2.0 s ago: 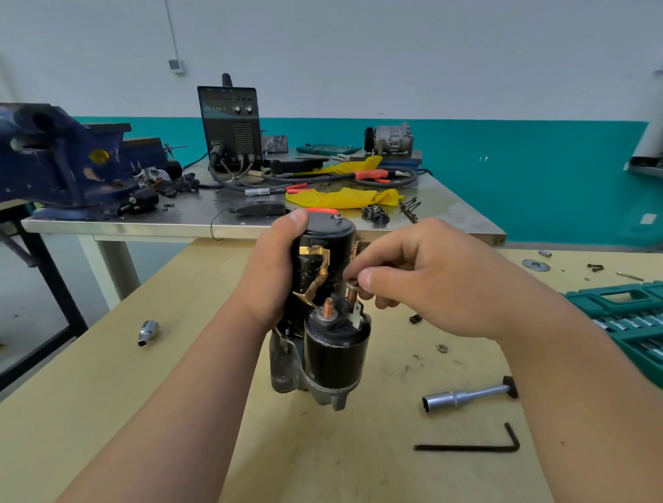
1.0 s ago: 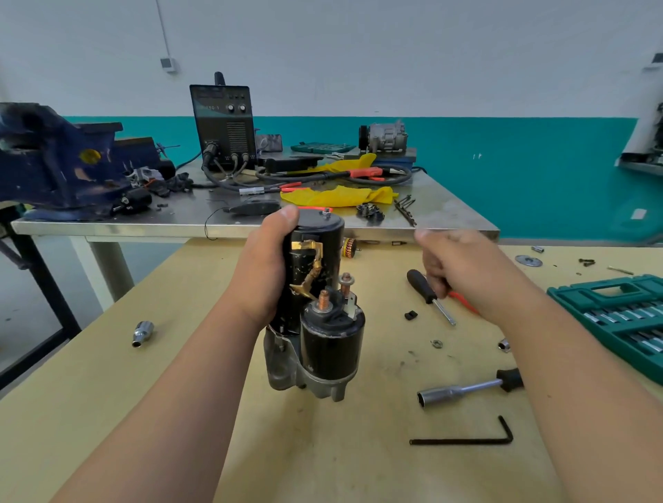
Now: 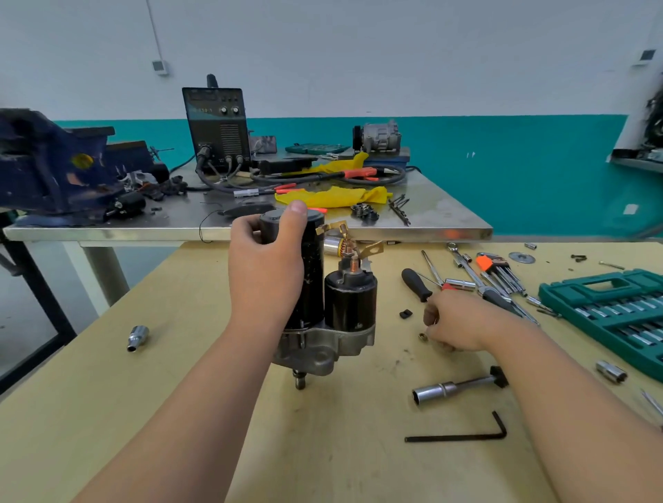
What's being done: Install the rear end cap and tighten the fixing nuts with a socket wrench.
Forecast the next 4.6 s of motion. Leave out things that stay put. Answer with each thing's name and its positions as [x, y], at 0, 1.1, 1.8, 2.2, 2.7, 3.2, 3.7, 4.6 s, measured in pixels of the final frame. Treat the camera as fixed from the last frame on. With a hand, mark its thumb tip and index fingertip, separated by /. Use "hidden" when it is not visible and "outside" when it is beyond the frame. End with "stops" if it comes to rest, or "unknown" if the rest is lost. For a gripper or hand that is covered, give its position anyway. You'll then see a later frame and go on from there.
black starter motor: [315, 299] [314, 299] [316, 299] [308, 298] [307, 299] [308, 298] [311, 314] [304, 298]
left hand: [295, 204]/[281, 230] [290, 201]/[275, 232] [300, 202]/[282, 230] [286, 201]/[275, 229] [287, 204]/[278, 231] [283, 209]/[286, 229] [310, 207]/[330, 245] [289, 208]/[284, 220]
right hand: [424, 328]/[422, 325] [417, 328]/[412, 335] [361, 270]/[366, 281] [366, 237]/[372, 244] [341, 245]/[346, 253] [358, 259]/[340, 262] [312, 266]/[329, 275] [398, 277]/[373, 267]

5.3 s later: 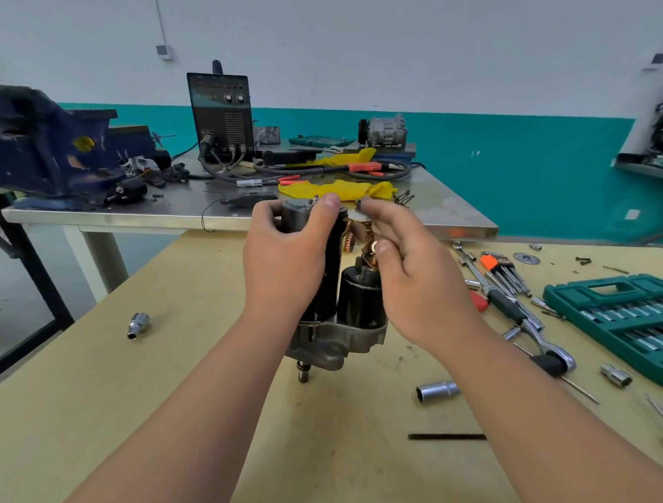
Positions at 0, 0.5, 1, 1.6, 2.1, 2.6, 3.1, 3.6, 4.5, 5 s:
black starter motor: [326, 290] [324, 289] [311, 288] [334, 293] [332, 295] [327, 293] [325, 295] [331, 295] [332, 297] [305, 349]
ratchet wrench with black-handled socket extension: [544, 363] [544, 363] [544, 363] [544, 363] [544, 363] [544, 363] [544, 363] [544, 363] [544, 363] [513, 372]
small metal nut: [375, 247] [348, 303] hidden hidden hidden [366, 263] [363, 264] [368, 265] [375, 270] hidden
left hand: [329, 193]/[304, 213] [323, 194]/[299, 215] [297, 187]/[285, 216] [333, 194]/[312, 217] [326, 195]/[306, 219] [321, 194]/[304, 219] [322, 194]/[304, 219] [327, 195]/[308, 220] [330, 197]/[310, 222] [368, 271]/[365, 261]
right hand: [378, 238]/[357, 196] [378, 240]/[361, 209] [294, 492]/[278, 405] [526, 495]/[528, 458] [528, 483]/[522, 481] [359, 255]/[354, 259] [357, 252]/[355, 256] [360, 246]/[361, 260] [375, 243]/[377, 278] [508, 331]/[537, 338]

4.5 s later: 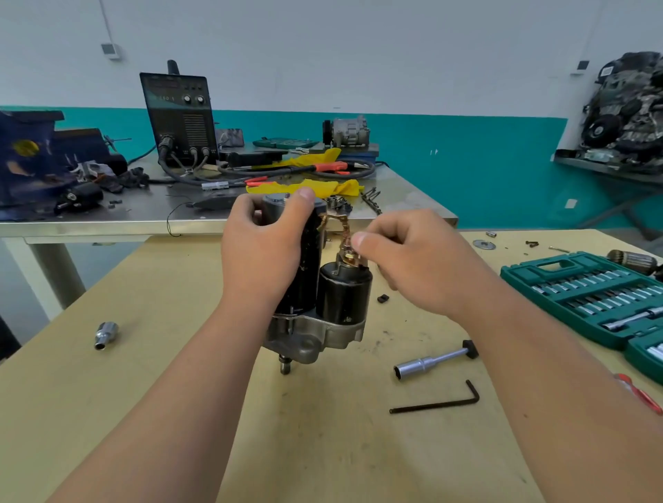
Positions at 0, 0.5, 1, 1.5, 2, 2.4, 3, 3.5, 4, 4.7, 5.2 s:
black starter motor: [311, 285] [288, 337] [296, 349] [284, 352] [276, 355] [274, 355] [251, 360] [241, 364] [260, 341] [238, 337] [214, 326]
ratchet wrench with black-handled socket extension: [464, 351] [476, 344] [487, 330] [467, 338] [458, 347] [459, 354] [446, 374] [429, 384] [440, 378] [414, 400] [388, 384]
black hex key: [439, 404] [439, 404] [439, 404] [439, 404] [439, 404] [439, 404] [439, 404] [439, 404] [432, 414] [421, 431] [418, 433]
thin silver hex key: hidden hidden [546, 354] [507, 392] stops
left hand: [304, 189]/[285, 214] [343, 257]/[340, 250] [377, 297]/[350, 293] [374, 308]/[342, 296] [364, 308]/[334, 298] [363, 306]/[333, 299] [341, 310]/[314, 305] [336, 312]/[310, 306] [328, 388]/[323, 371] [266, 407]/[251, 335] [250, 381]/[218, 336]
right hand: [348, 230]/[352, 262] [472, 308]/[497, 313] [497, 291]/[501, 311] [487, 283]/[486, 306] [484, 299]/[477, 320] [487, 300]/[482, 320] [452, 386]/[464, 353] [432, 384]/[425, 379] [444, 390]/[442, 370] [424, 406]/[413, 393] [394, 337]/[393, 379]

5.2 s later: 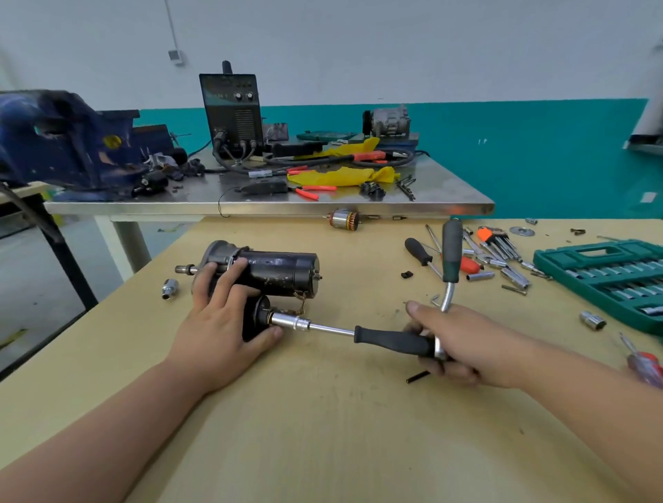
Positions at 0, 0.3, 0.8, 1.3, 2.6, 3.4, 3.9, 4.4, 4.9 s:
black starter motor: [252, 282] [248, 282] [245, 278] [242, 280] [243, 278] [239, 276] [242, 274] stops
ratchet wrench with black-handled socket extension: [399, 341] [394, 327] [386, 321] [383, 324] [374, 322] [370, 332] [368, 323] stops
black hex key: [418, 376] [426, 375] [426, 375] [426, 375] [453, 289] [427, 283] stops
left hand: [279, 327]/[255, 293] [275, 311]/[249, 293] [283, 317]/[248, 290] [279, 335]/[244, 287] [283, 328]/[266, 308] [262, 312]/[229, 291] [268, 314]/[258, 289] [270, 306]/[268, 290] [272, 308]/[266, 290]
right hand: [407, 300]/[404, 338] [396, 292]/[395, 328] [388, 299]/[386, 309] [385, 280]/[382, 317] [380, 286]/[376, 330] [378, 292]/[379, 333] [380, 327]/[379, 305] [374, 318]/[379, 297] [373, 301]/[377, 300]

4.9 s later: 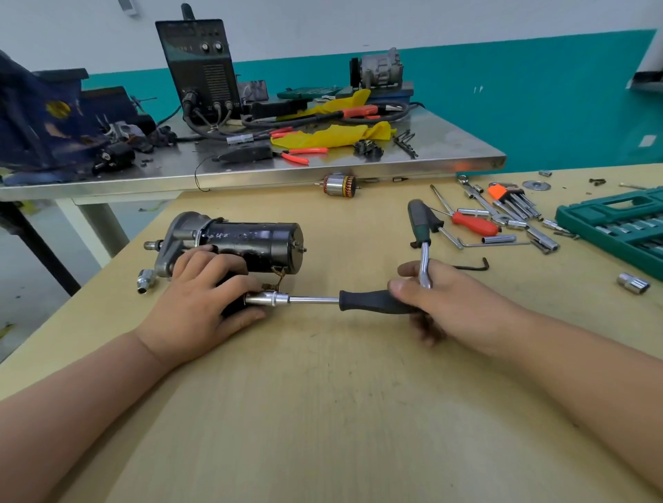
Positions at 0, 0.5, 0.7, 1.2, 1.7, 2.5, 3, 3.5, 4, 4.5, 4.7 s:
black starter motor: [228, 255] [229, 252] [229, 253] [225, 252] [227, 252] [225, 248] [224, 248] [223, 253] [221, 260] [224, 269] [223, 268]
ratchet wrench with black-handled socket extension: [378, 302] [379, 299] [378, 298] [373, 302] [375, 299] [369, 296] [366, 302] [377, 304] [386, 306] [378, 313] [372, 315]
left hand: [268, 298]/[258, 276] [266, 296]/[255, 278] [268, 296]/[257, 278] [267, 297]/[259, 274] [266, 294]/[255, 277] [261, 290]/[252, 273] [262, 291]/[252, 273] [250, 252]/[235, 233] [244, 253]/[230, 214] [250, 257]/[236, 217] [250, 254]/[235, 216]
right hand: [387, 281]/[390, 278] [388, 272]/[388, 280] [388, 278]/[388, 269] [377, 298]/[385, 270] [388, 278]/[391, 250] [387, 253]/[396, 288] [389, 269]/[394, 301] [390, 276]/[388, 309] [400, 273]/[391, 304] [391, 281]/[380, 313] [375, 318]/[376, 300]

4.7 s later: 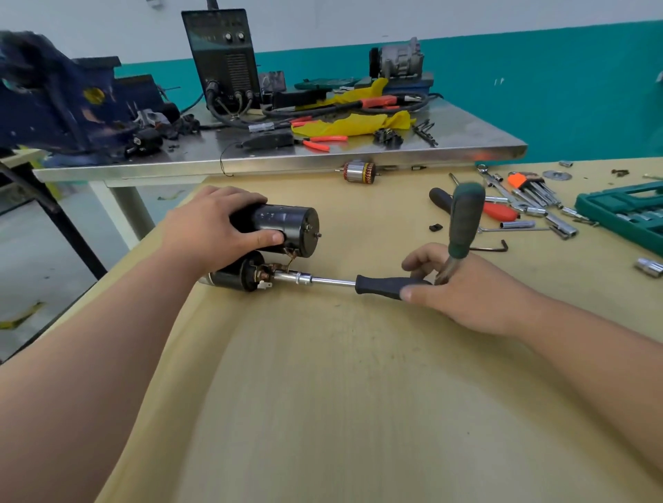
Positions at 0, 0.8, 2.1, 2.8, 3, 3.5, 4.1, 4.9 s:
black starter motor: [254, 242] [234, 233] [232, 233] [236, 235] [234, 234] [227, 230] [243, 234] [296, 273]
ratchet wrench with black-handled socket extension: [394, 287] [384, 240] [363, 239] [369, 243] [367, 247] [341, 269] [359, 269] [432, 165]
left hand: [281, 228]/[265, 194] [244, 218]/[234, 189] [241, 216]/[231, 190] [253, 240]/[222, 197] [263, 269]/[216, 199] [249, 273]/[243, 247] [296, 251]/[290, 214] [363, 269]/[303, 204]
right hand: [397, 289]/[398, 273] [386, 249]/[385, 228] [372, 230]/[374, 209] [384, 217]/[385, 235] [373, 242]/[380, 216] [349, 261]/[359, 252] [371, 257]/[377, 238] [430, 56]/[495, 41]

